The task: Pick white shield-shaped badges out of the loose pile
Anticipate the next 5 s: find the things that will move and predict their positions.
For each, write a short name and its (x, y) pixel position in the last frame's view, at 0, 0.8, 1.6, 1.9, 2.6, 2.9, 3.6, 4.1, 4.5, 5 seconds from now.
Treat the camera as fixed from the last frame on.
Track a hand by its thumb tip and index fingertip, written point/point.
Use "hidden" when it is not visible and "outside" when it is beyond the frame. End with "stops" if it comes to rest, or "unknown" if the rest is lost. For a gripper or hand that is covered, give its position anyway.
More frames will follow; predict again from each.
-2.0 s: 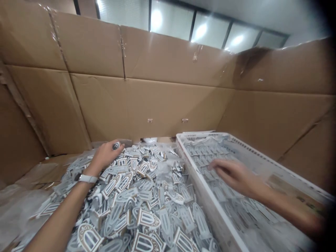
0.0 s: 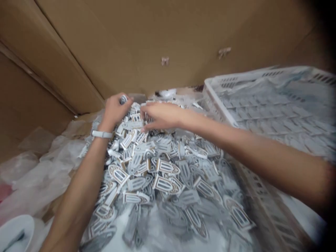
white shield-shaped badge with gold trim: hidden (140, 113) (151, 113) (153, 122) (154, 128) (155, 127) (150, 123) (150, 127) stops
right hand: (143, 133)/(144, 121) (141, 119)/(134, 106) (150, 122)/(148, 116) (156, 134)/(152, 127) (155, 139)/(148, 139) (153, 140)/(148, 137) (148, 133)/(149, 127) (144, 142)/(146, 136) (147, 139)/(151, 133) (150, 135)/(150, 135)

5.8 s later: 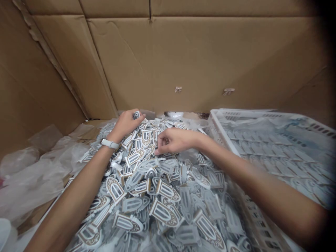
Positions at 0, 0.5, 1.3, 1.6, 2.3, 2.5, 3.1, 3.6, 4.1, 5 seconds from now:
right hand: (158, 155)/(162, 151) (155, 154)/(159, 153) (166, 155)/(158, 155) (166, 155)/(157, 154) (160, 160)/(159, 148) (155, 161)/(162, 152) (156, 150)/(162, 152) (157, 150)/(160, 152) (158, 151)/(157, 152) (161, 152)/(157, 155)

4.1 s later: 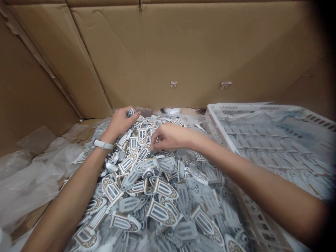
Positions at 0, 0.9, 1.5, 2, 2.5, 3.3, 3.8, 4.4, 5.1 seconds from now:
right hand: (154, 149)/(154, 150) (157, 150)/(154, 153) (158, 152)/(156, 154) (161, 150)/(149, 150) (151, 152)/(152, 151) (153, 155)/(151, 149) (152, 158)/(154, 145) (159, 152)/(153, 145) (159, 158)/(151, 148)

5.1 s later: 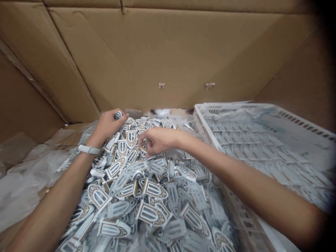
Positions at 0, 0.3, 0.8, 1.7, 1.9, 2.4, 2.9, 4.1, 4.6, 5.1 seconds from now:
white shield-shaped badge with gold trim: (145, 143) (146, 145) (145, 143) (144, 150) (144, 150) (147, 147) (145, 146) (146, 148) (146, 146) (144, 145)
right hand: (148, 159)/(140, 149) (152, 159)/(141, 150) (141, 158)/(149, 149) (141, 164)/(142, 153) (143, 163)/(142, 153) (152, 150)/(144, 154) (148, 152)/(140, 149) (150, 154)/(144, 152) (148, 154)/(144, 153) (149, 153)/(142, 152)

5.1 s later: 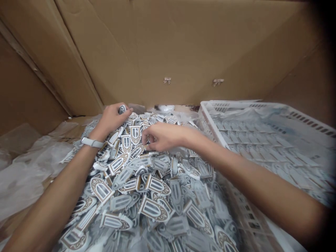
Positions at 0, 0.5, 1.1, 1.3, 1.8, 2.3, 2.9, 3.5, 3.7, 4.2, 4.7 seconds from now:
right hand: (153, 148)/(145, 147) (148, 149)/(153, 146) (146, 146)/(156, 146) (147, 146)/(156, 146) (151, 144)/(158, 144) (144, 146)/(153, 148) (150, 153)/(147, 144) (155, 154)/(145, 148) (155, 150)/(146, 145) (156, 147)/(147, 143) (155, 146)/(145, 149)

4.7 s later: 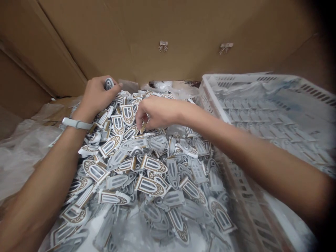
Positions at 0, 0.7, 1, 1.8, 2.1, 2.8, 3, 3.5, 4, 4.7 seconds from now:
right hand: (150, 126)/(139, 130) (141, 130)/(141, 129) (146, 129)/(143, 130) (150, 127)/(140, 125) (151, 130)/(142, 126) (148, 134)/(138, 131) (147, 134)/(137, 130) (140, 137)/(138, 128) (138, 138)/(136, 129) (144, 131)/(135, 130)

